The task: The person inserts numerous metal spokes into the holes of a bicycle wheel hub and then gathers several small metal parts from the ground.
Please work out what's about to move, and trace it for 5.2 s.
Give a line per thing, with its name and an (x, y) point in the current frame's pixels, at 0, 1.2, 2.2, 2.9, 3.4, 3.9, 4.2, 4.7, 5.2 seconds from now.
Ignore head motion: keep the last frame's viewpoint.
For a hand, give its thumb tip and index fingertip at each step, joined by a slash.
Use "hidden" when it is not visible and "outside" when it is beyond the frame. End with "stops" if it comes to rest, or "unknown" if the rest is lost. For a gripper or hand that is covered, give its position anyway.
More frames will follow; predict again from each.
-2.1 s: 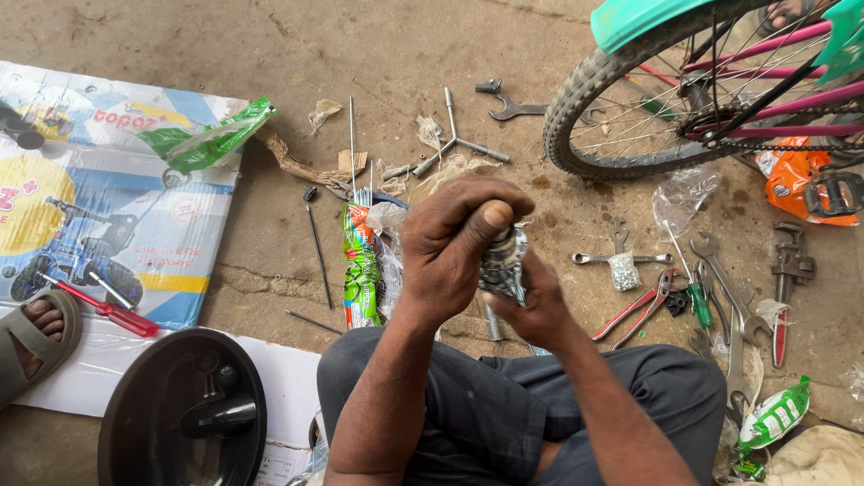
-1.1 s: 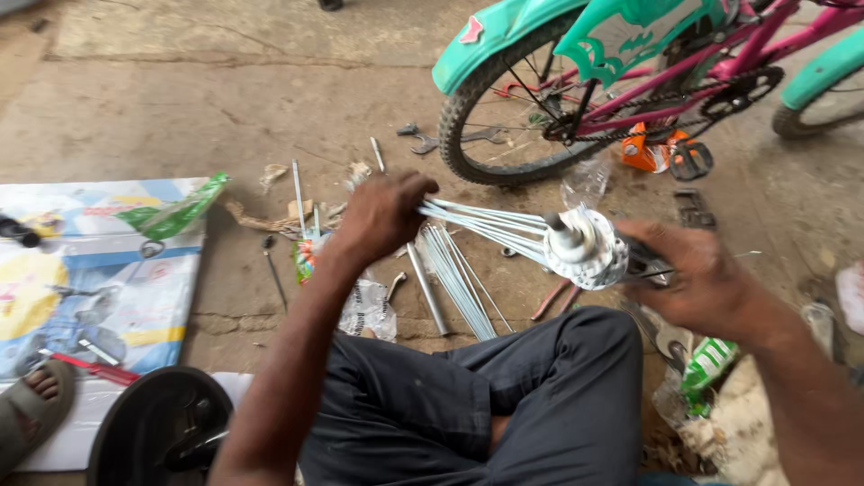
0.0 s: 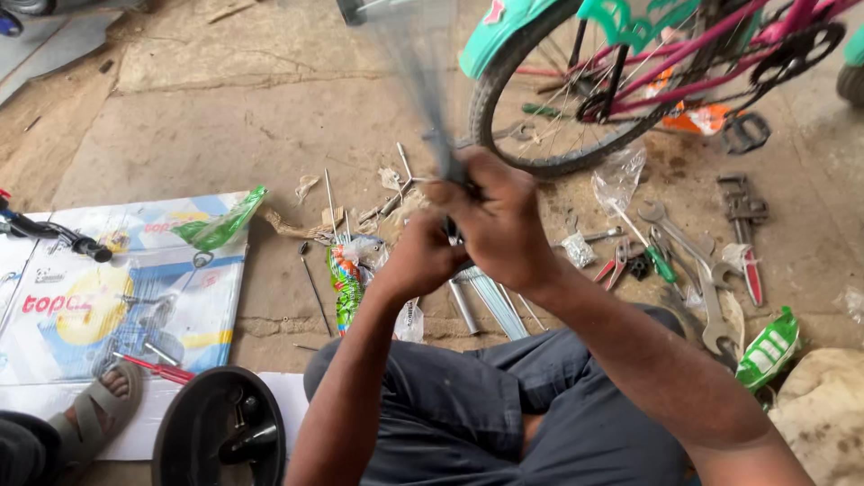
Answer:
metal wheel hub with spokes: (439, 149) (361, 214) (353, 233) (402, 218) (402, 226) (396, 224) (384, 225) (347, 215) (351, 226)
single metal spoke: hidden hidden (500, 251) (628, 271) (518, 245) hidden hidden hidden hidden
bunch of metal spokes: hidden hidden hidden hidden hidden hidden hidden (493, 289) (539, 254)
left hand: (477, 250)/(479, 230) (302, 205)/(304, 199) (238, 241)/(258, 228) (315, 218)/(324, 208) (312, 224)/(323, 215) (311, 218)/(323, 211) (313, 225)/(320, 224) (283, 236)/(292, 230) (258, 236)/(269, 224)
right hand: (429, 188)/(440, 184) (510, 278)/(511, 270) (510, 274)/(512, 277) (653, 242)/(659, 221) (481, 248)/(486, 234) (518, 231)/(522, 207) (564, 263)/(569, 257) (499, 295)/(502, 287) (535, 256)/(530, 257)

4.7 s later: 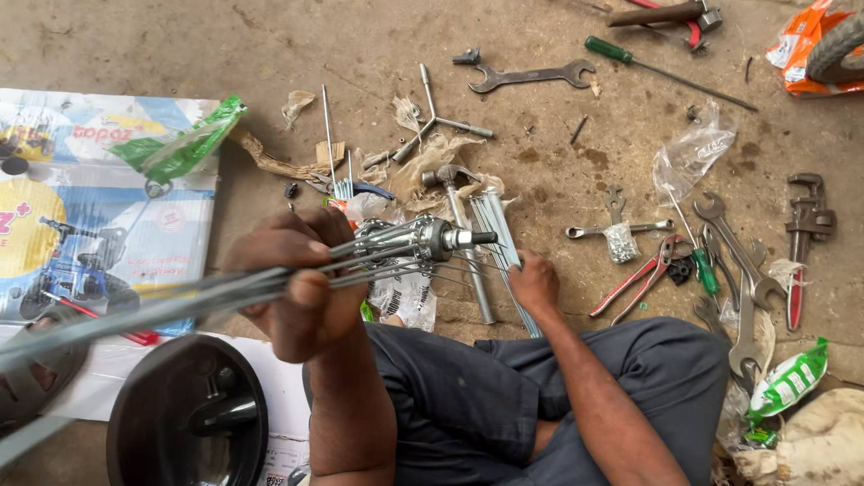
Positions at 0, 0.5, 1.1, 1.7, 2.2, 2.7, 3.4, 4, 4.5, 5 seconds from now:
metal wheel hub with spokes: (409, 242) (406, 247) (415, 242) (446, 285) (437, 272) (449, 296) (449, 304) (442, 297) (439, 300) (437, 290)
bunch of metal spokes: (508, 257) (574, 231) (661, 214) (633, 227) (698, 235) (676, 320) (620, 337) (630, 326) (620, 330) (608, 330)
left hand: (307, 281)/(314, 256) (255, 260)/(273, 234) (264, 250)/(281, 228) (354, 244)/(371, 241) (335, 219)/(352, 221) (354, 233)/(375, 227) (361, 243)/(383, 240) (343, 237)/(366, 233) (342, 237)/(364, 235) (351, 186)/(374, 196)
right hand: (514, 265)/(517, 255) (570, 232)/(562, 232) (637, 215)/(631, 217) (604, 229)/(601, 224) (642, 240)/(633, 233) (700, 347)/(718, 317) (630, 359)/(613, 327) (607, 316)/(601, 301) (592, 332)/(590, 307) (518, 301)/(514, 283)

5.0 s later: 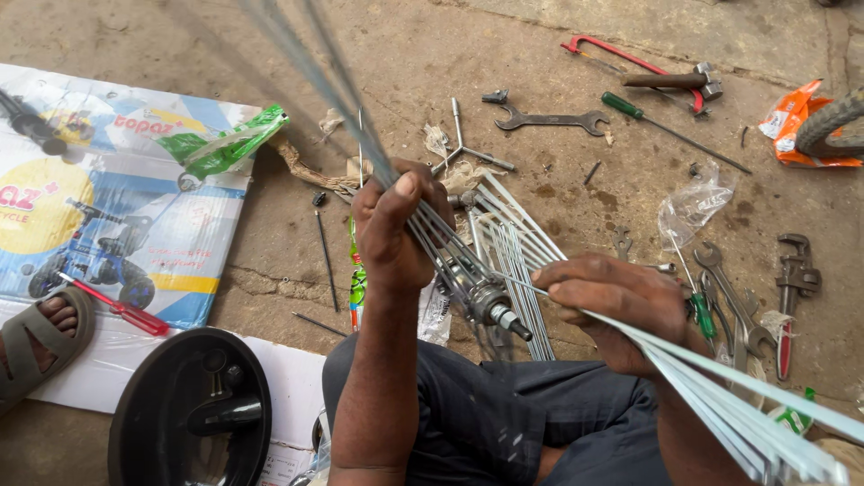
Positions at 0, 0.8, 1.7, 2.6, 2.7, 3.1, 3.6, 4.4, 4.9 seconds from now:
metal wheel hub with spokes: (475, 288) (474, 294) (475, 258) (469, 256) (470, 254) (473, 256) (469, 251) (473, 245) (487, 226)
bunch of metal spokes: (635, 335) (611, 336) (694, 183) (652, 269) (649, 267) (642, 254) (639, 232) (615, 239) (689, 254)
left hand: (408, 182)/(424, 195) (404, 185)/(422, 196) (396, 142)/(412, 165) (396, 135)/(416, 160) (396, 137)/(416, 160) (397, 138)/(418, 159) (386, 136)/(407, 160) (369, 136)/(393, 157) (360, 163)/(377, 186)
right hand: (549, 305)/(548, 286) (566, 322)/(569, 304) (813, 217)/(763, 197) (609, 276)/(591, 261) (604, 275)/(584, 258) (573, 264)/(566, 249) (610, 234)/(586, 228) (575, 231)/(558, 215) (752, 274)/(714, 265)

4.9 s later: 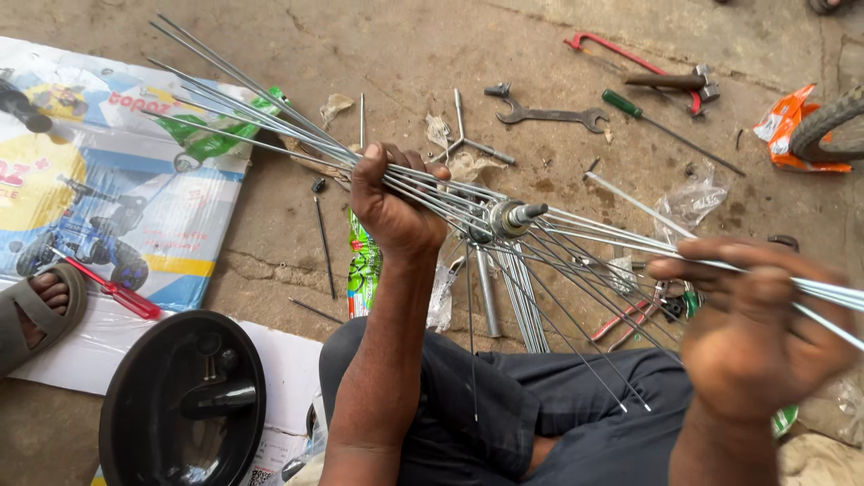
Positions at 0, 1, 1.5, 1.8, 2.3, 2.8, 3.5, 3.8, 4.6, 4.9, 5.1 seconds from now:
metal wheel hub with spokes: (495, 221) (495, 225) (495, 228) (494, 222) (508, 225) (509, 220) (507, 220) (506, 217) (509, 221) (509, 221) (518, 229)
bunch of metal spokes: (702, 259) (678, 240) (678, 239) (754, 232) (706, 309) (687, 305) (682, 369) (678, 378) (671, 324) (683, 238) (586, 260)
left hand: (370, 149)/(386, 174) (381, 142)/(394, 164) (378, 144)/(396, 162) (366, 150)/(386, 169) (376, 159)/(397, 186) (376, 157)/(397, 179) (376, 159)/(394, 182) (374, 158)/(392, 181) (383, 158)/(398, 181) (387, 157)/(400, 178) (402, 161)/(416, 184)
right hand: (766, 281)/(725, 271) (693, 239)/(661, 231) (620, 226)/(606, 215) (764, 261)/(747, 243) (704, 306)/(680, 281) (653, 295)/(648, 269) (775, 423)/(763, 405) (792, 428)/(760, 381) (697, 341)/(680, 306) (612, 234)/(612, 228) (553, 277)/(553, 264)

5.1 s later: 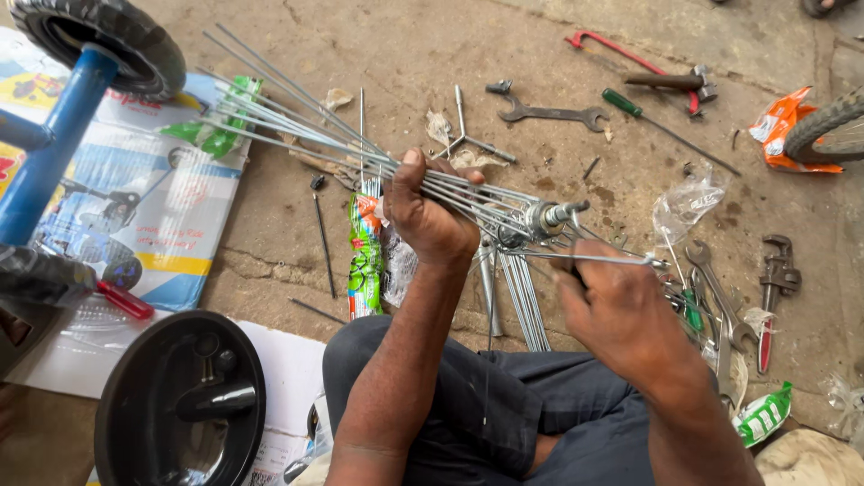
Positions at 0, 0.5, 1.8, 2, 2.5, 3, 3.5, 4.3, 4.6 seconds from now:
metal wheel hub with spokes: (527, 223) (521, 214) (515, 217) (519, 226) (517, 229) (513, 227) (506, 228) (500, 225) (524, 229)
bunch of metal spokes: (594, 254) (715, 344) (692, 362) (724, 317) (743, 284) (727, 328) (712, 304) hidden hidden
left hand: (409, 153)/(423, 176) (381, 152)/(402, 174) (354, 166)/(382, 176) (362, 163)/(389, 184) (372, 157)/(397, 171) (378, 156)/(398, 171) (383, 155)/(396, 172) (371, 154)/(392, 172) (424, 151)/(428, 162)
right hand: (561, 271)/(561, 258) (690, 337)/(698, 318) (807, 430)/(816, 407) (789, 342)/(786, 320) (789, 270)/(769, 269) (806, 361)/(799, 325) (674, 300)/(673, 273) (728, 278)/(722, 253) (577, 266)/(578, 255)

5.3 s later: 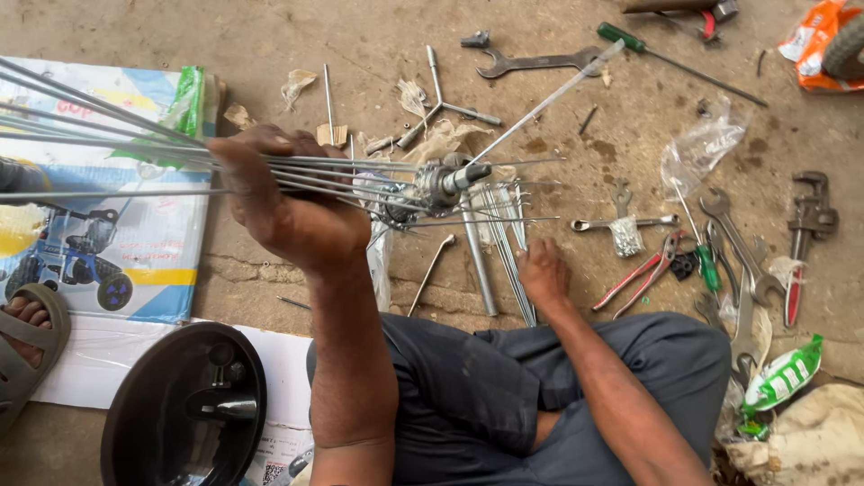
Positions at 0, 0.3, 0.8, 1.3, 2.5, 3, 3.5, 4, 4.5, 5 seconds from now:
metal wheel hub with spokes: (425, 190) (440, 214) (430, 235) (441, 246) (455, 249) (458, 250) (452, 251) (411, 230) (411, 229) (443, 237)
small bunch of metal spokes: (524, 250) (543, 245) (622, 243) (670, 302) (656, 297) hidden hidden hidden hidden hidden
bunch of metal spokes: (508, 254) (508, 254) (508, 254) (508, 254) (508, 254) (508, 254) (508, 254) (509, 227) (561, 203) (624, 224)
left hand: (221, 165)/(273, 163) (263, 165)/(320, 170) (230, 187)/(302, 180) (308, 204)/(361, 195) (347, 213)/(396, 195) (322, 197)/(380, 190) (366, 237)/(406, 211) (243, 234)/(296, 207) (190, 198)/(273, 190) (264, 152)/(331, 159)
right hand: (523, 253)/(533, 251) (542, 248)/(546, 245) (626, 231)/(629, 225) (822, 356)/(795, 352) (609, 281)/(620, 256) (563, 298)/(590, 253) (619, 206)/(619, 200) (520, 262)/(522, 240) (563, 234)/(567, 231) (590, 226)/(587, 221)

